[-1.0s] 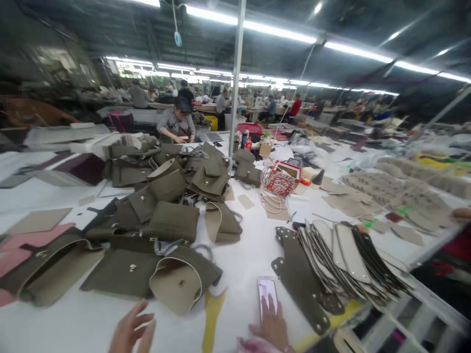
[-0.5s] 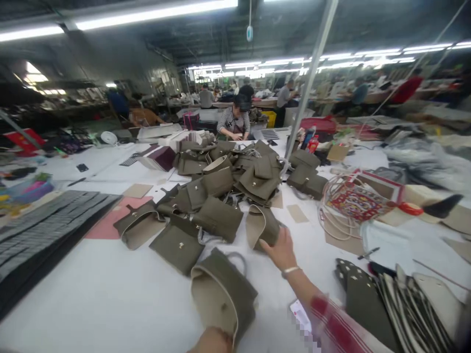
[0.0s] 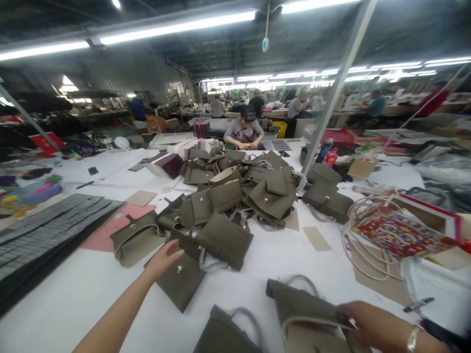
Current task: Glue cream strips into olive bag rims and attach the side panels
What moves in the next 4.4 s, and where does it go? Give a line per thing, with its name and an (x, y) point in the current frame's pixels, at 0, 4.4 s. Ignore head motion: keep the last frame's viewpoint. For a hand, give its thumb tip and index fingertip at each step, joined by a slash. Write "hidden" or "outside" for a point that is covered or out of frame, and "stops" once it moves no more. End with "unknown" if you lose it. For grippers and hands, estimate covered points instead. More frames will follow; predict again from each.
left hand: (176, 262)/(175, 253) (204, 329)/(213, 326)

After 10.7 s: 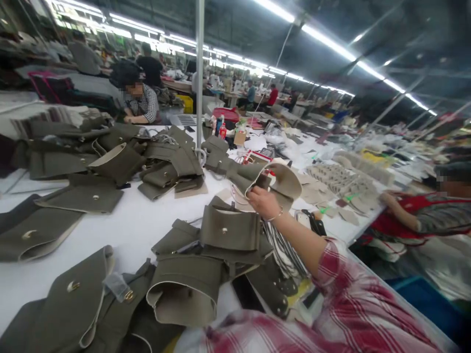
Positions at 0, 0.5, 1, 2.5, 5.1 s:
olive bag with cream lining: (266, 182) (255, 205) (257, 208) (257, 208) hidden
olive bag with cream lining: (72, 302) (165, 289) (232, 279) (241, 257) hidden
right hand: (246, 199)/(245, 199) (258, 224)/(262, 226) (286, 303)/(269, 249) (281, 263)/(281, 264) (152, 216)/(144, 210)

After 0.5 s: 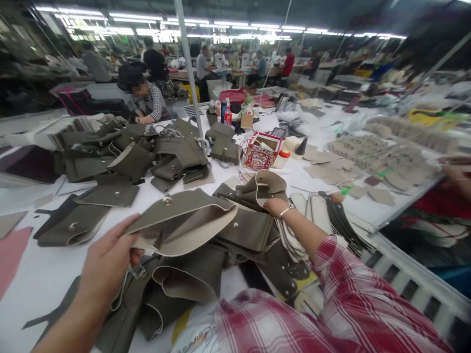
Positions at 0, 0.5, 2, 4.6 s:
olive bag with cream lining: (71, 224) (71, 224) (71, 224) (81, 223)
olive bag with cream lining: (167, 265) (228, 259) (245, 240) hidden
right hand: (264, 208)/(269, 210) (272, 282)/(261, 231) (285, 246)/(287, 247) (155, 205)/(150, 200)

